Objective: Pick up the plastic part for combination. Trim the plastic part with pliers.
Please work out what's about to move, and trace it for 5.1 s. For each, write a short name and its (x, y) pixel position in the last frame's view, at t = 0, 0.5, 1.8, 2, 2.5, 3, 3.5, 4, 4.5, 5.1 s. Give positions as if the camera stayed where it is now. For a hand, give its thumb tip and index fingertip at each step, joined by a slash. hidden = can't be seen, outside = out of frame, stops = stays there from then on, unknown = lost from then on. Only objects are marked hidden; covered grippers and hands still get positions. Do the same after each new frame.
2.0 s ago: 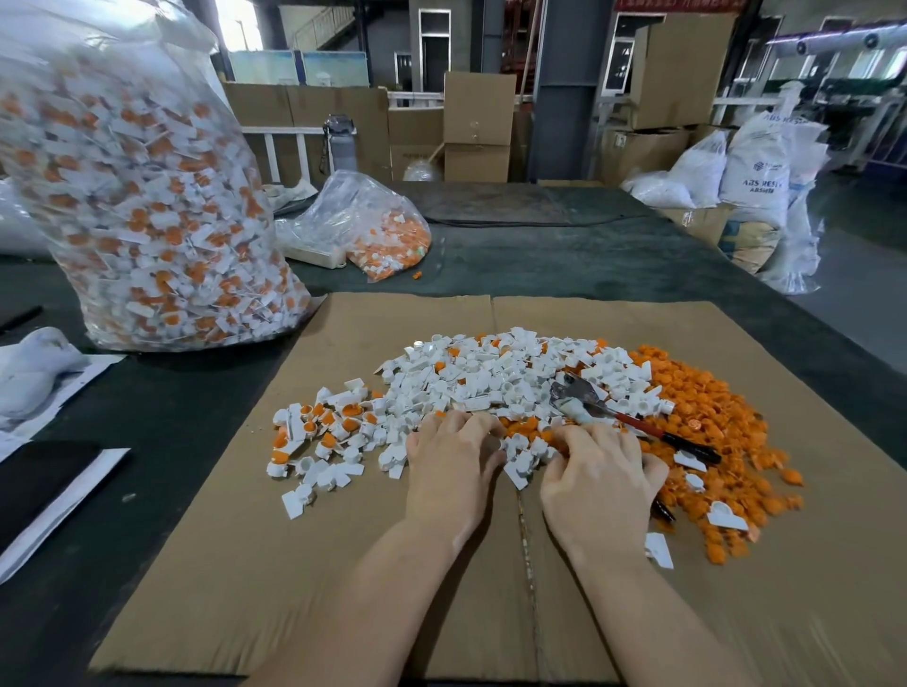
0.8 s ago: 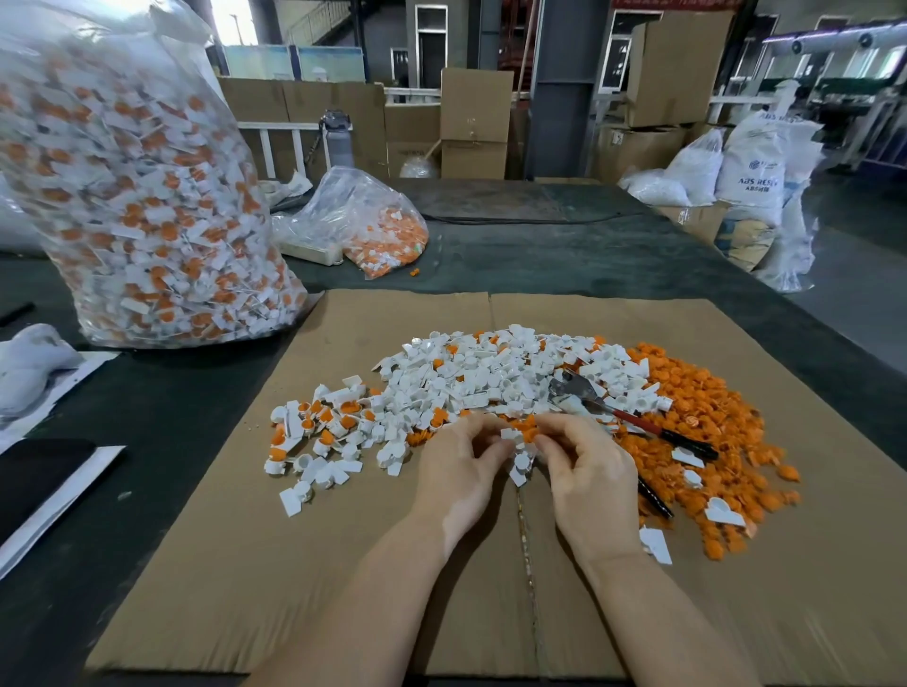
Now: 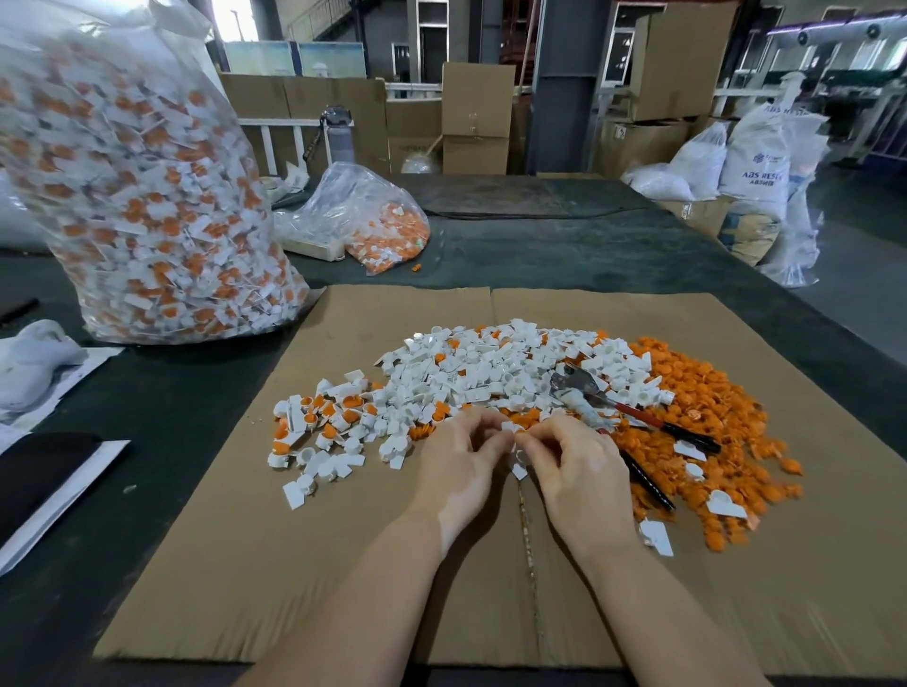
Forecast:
red and black pliers: (595, 397) (595, 397) (595, 397) (595, 397) (605, 389) (537, 411) (532, 419) (533, 414) (589, 396) (595, 395)
white plastic part: (509, 428) (504, 426) (502, 421) (499, 414) (501, 406) (489, 384) (488, 388) (483, 396) (489, 411) (500, 427)
orange plastic insert: (516, 432) (515, 432) (509, 425) (507, 418) (501, 402) (495, 386) (491, 388) hidden hidden hidden
left hand: (511, 431)/(514, 431) (502, 431)/(510, 429) (509, 426)/(504, 423) (505, 417)/(501, 415) (505, 410)/(503, 413) (489, 387)/(486, 391) (485, 393)/(478, 394) (481, 401)/(476, 402) (476, 411)/(489, 401) (511, 449)/(511, 413)
right hand: (517, 437)/(526, 445) (518, 442)/(522, 439) (529, 429)/(545, 400) (589, 404)/(629, 394) (602, 403)/(626, 395) (549, 419)/(568, 442) (536, 433)/(549, 452) (514, 423)/(543, 443) (566, 411)/(613, 402) (510, 443)/(513, 443)

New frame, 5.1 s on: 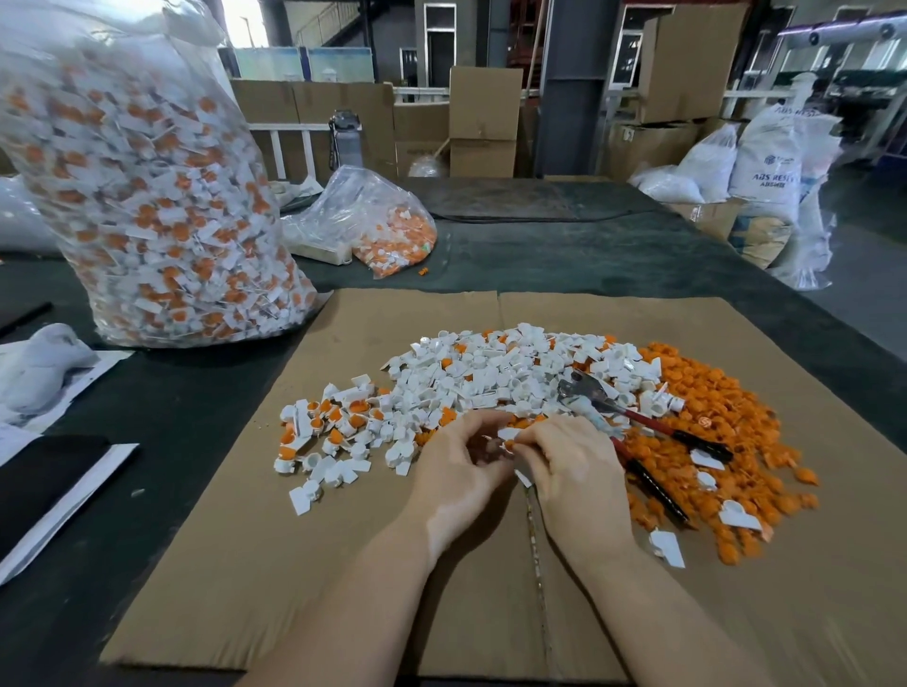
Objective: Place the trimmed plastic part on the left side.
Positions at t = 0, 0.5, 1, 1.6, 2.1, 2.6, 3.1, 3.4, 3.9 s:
white plastic part: (507, 433) (507, 445) (386, 391) hidden hidden hidden hidden hidden hidden
left hand: (519, 456)/(518, 419) (525, 463)/(524, 434) (399, 386)/(398, 375) (461, 405)/(465, 397) (527, 440)/(524, 433) (507, 422)/(511, 419) (519, 434)/(507, 409) (502, 423)/(514, 426) (515, 428)/(524, 434)
right hand: (518, 450)/(521, 450) (523, 457)/(518, 455) (529, 444)/(529, 443) (553, 443)/(550, 445) (574, 456)/(563, 440) (559, 445)/(550, 432) (546, 413)/(541, 417) (548, 444)/(547, 440) (536, 445)/(544, 455)

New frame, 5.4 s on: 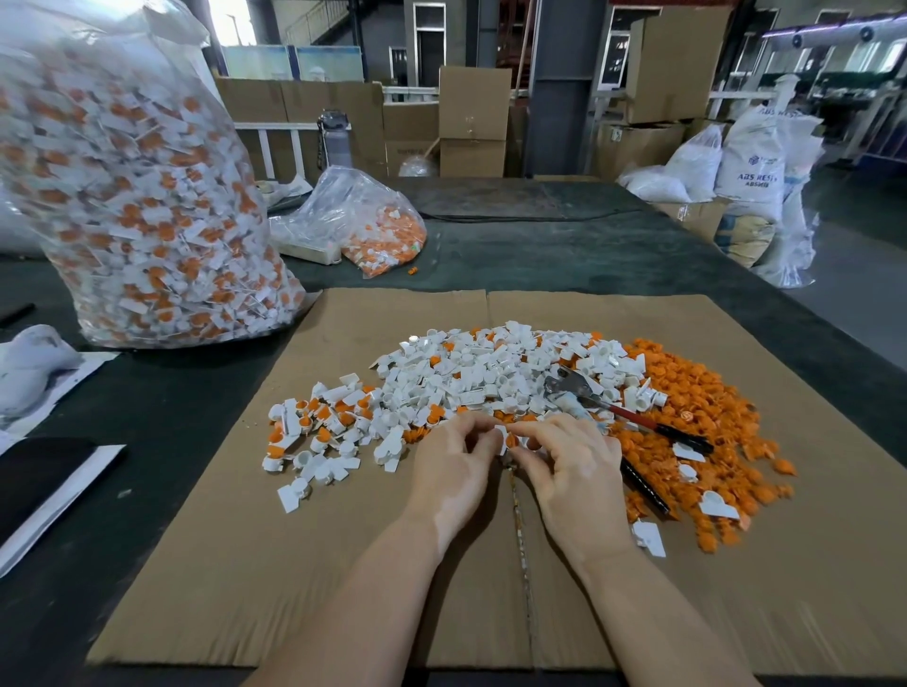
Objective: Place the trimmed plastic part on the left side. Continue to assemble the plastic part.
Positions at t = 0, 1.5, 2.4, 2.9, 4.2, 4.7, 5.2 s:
red and black pliers: (590, 401) (558, 395) (532, 422) (592, 398) stops
white plastic part: (502, 432) (487, 401) (482, 401) (493, 406) (510, 436) (510, 447) (510, 445)
orange plastic insert: (512, 441) (499, 402) (494, 400) (498, 416) hidden hidden hidden
left hand: (502, 424)/(511, 427) (492, 404)/(493, 406) (488, 402)/(491, 403) (489, 407)/(491, 394) (524, 455)/(524, 414) (517, 457)/(521, 427) (523, 457)/(525, 427)
right hand: (514, 454)/(510, 434) (561, 419)/(583, 440) (527, 437)/(553, 463) (585, 416)/(623, 405) (523, 448)/(520, 445) (518, 458)/(525, 459) (523, 450)/(528, 456)

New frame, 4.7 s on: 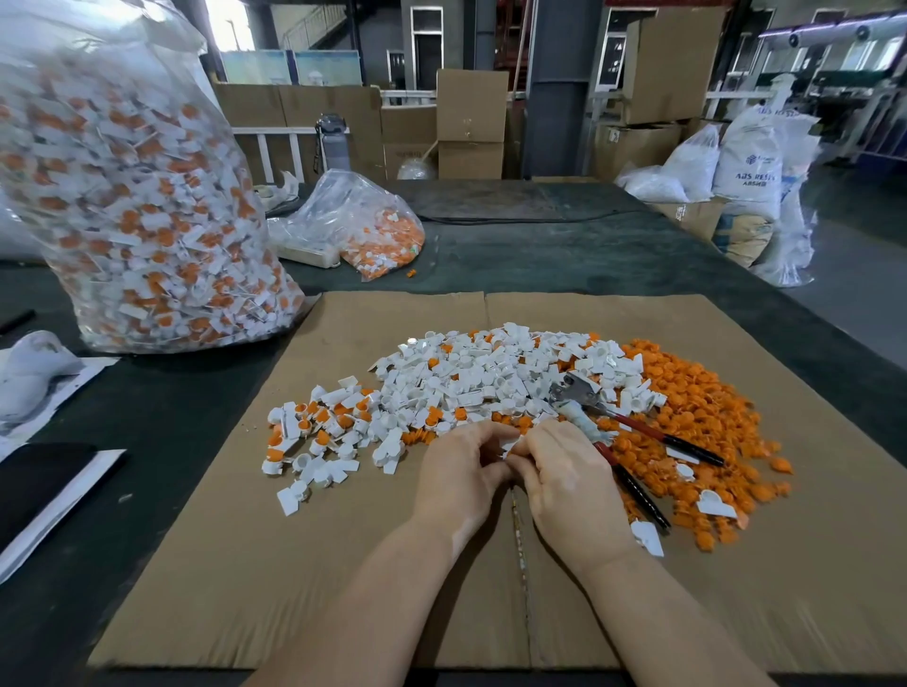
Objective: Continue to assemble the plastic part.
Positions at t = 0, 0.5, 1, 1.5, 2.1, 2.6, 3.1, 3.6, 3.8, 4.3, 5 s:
white plastic part: (507, 448) (508, 446) (507, 451) (508, 437) (503, 446) (349, 386) hidden hidden hidden hidden hidden
orange plastic insert: hidden hidden hidden (508, 447) (423, 407) (360, 377) hidden hidden hidden hidden hidden
left hand: (515, 458)/(518, 428) (521, 458)/(523, 428) (521, 456)/(528, 427) (516, 454)/(514, 419) (518, 456)/(521, 427) (364, 380)/(362, 372) (421, 390)/(426, 384) (513, 437)/(516, 420) (510, 433)/(512, 412) (528, 448)/(526, 431) (531, 446)/(525, 425)
right hand: (516, 459)/(522, 460) (520, 451)/(526, 456) (521, 454)/(515, 452) (549, 444)/(531, 430) (520, 454)/(515, 450) (536, 438)/(534, 436) (553, 436)/(549, 432) (578, 459)/(565, 442) (581, 463)/(567, 449) (560, 452)/(556, 446) (552, 475)/(548, 453)

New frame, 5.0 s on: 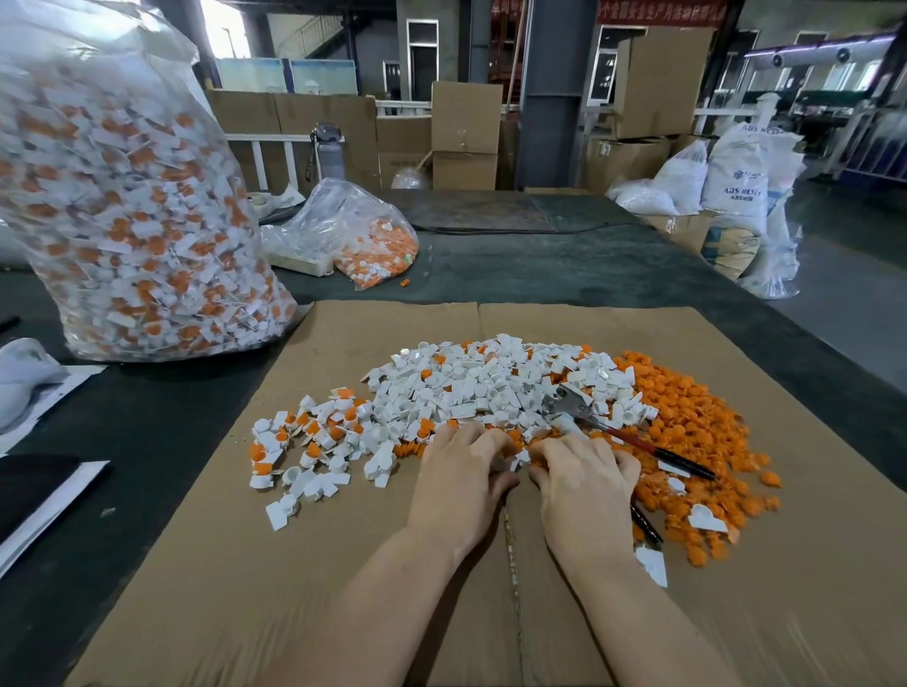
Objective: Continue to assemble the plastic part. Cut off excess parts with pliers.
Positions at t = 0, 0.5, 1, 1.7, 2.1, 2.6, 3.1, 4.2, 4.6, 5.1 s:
white plastic part: hidden hidden (481, 441) (490, 442) (490, 440) (497, 449) (491, 445) (515, 456) (515, 457) (487, 448)
left hand: (524, 459)/(518, 437) (495, 437)/(494, 440) (495, 438)/(499, 436) (492, 441)/(506, 425) (492, 441)/(514, 426) (502, 453)/(510, 444) (495, 450)/(509, 433) (513, 455)/(522, 432) (512, 457)/(524, 431) (486, 442)/(492, 425)
right hand: (545, 488)/(541, 466) (549, 468)/(533, 443) (534, 466)/(524, 433) (526, 459)/(528, 458) (511, 464)/(518, 467) (510, 467)/(524, 479) (506, 470)/(511, 449) (531, 445)/(526, 450) (531, 443)/(524, 451) (523, 455)/(528, 469)

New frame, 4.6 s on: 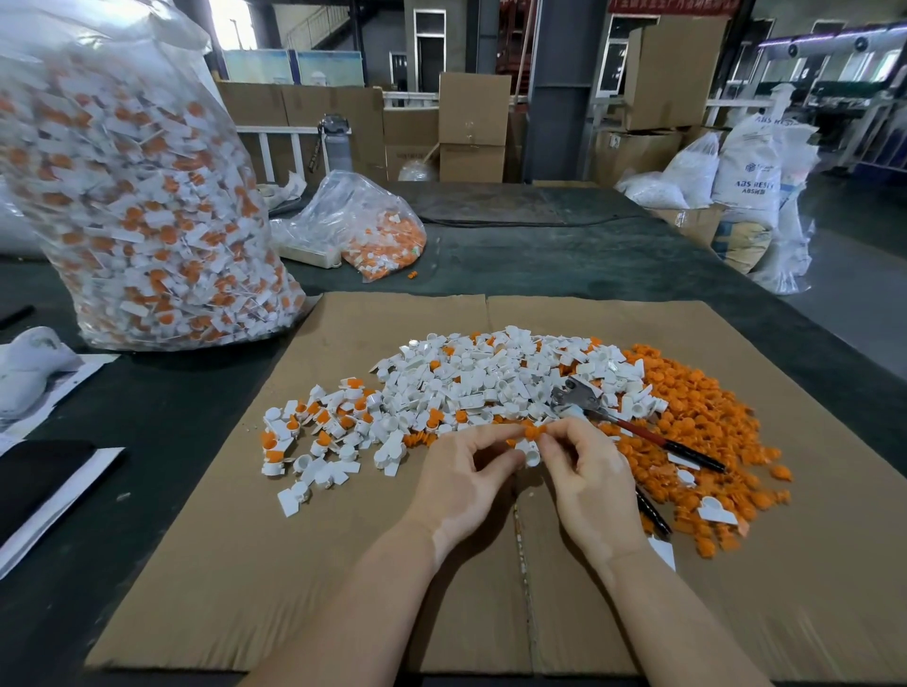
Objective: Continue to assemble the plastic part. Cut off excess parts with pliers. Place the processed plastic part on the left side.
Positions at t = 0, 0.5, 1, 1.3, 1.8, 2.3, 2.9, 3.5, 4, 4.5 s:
white plastic part: (524, 448) (496, 438) stops
orange plastic insert cluster: hidden hidden hidden hidden (523, 480) (522, 566) stops
left hand: (522, 448)/(534, 422) (495, 433)/(501, 416) (494, 431)/(497, 415) (497, 433)/(499, 415) (491, 431)/(497, 413) (493, 431)/(496, 413) (486, 430)/(492, 413) (487, 428)/(491, 410) (484, 429)/(490, 414) (490, 431)/(495, 418)
right hand: (540, 434)/(534, 442) (533, 446)/(538, 459) (539, 455)/(545, 459) (556, 453)/(561, 457) (526, 463)/(527, 470) (506, 523)/(514, 534) (510, 421)/(504, 415) (510, 421)/(509, 419) (504, 425)/(499, 420) (518, 447)/(520, 444)

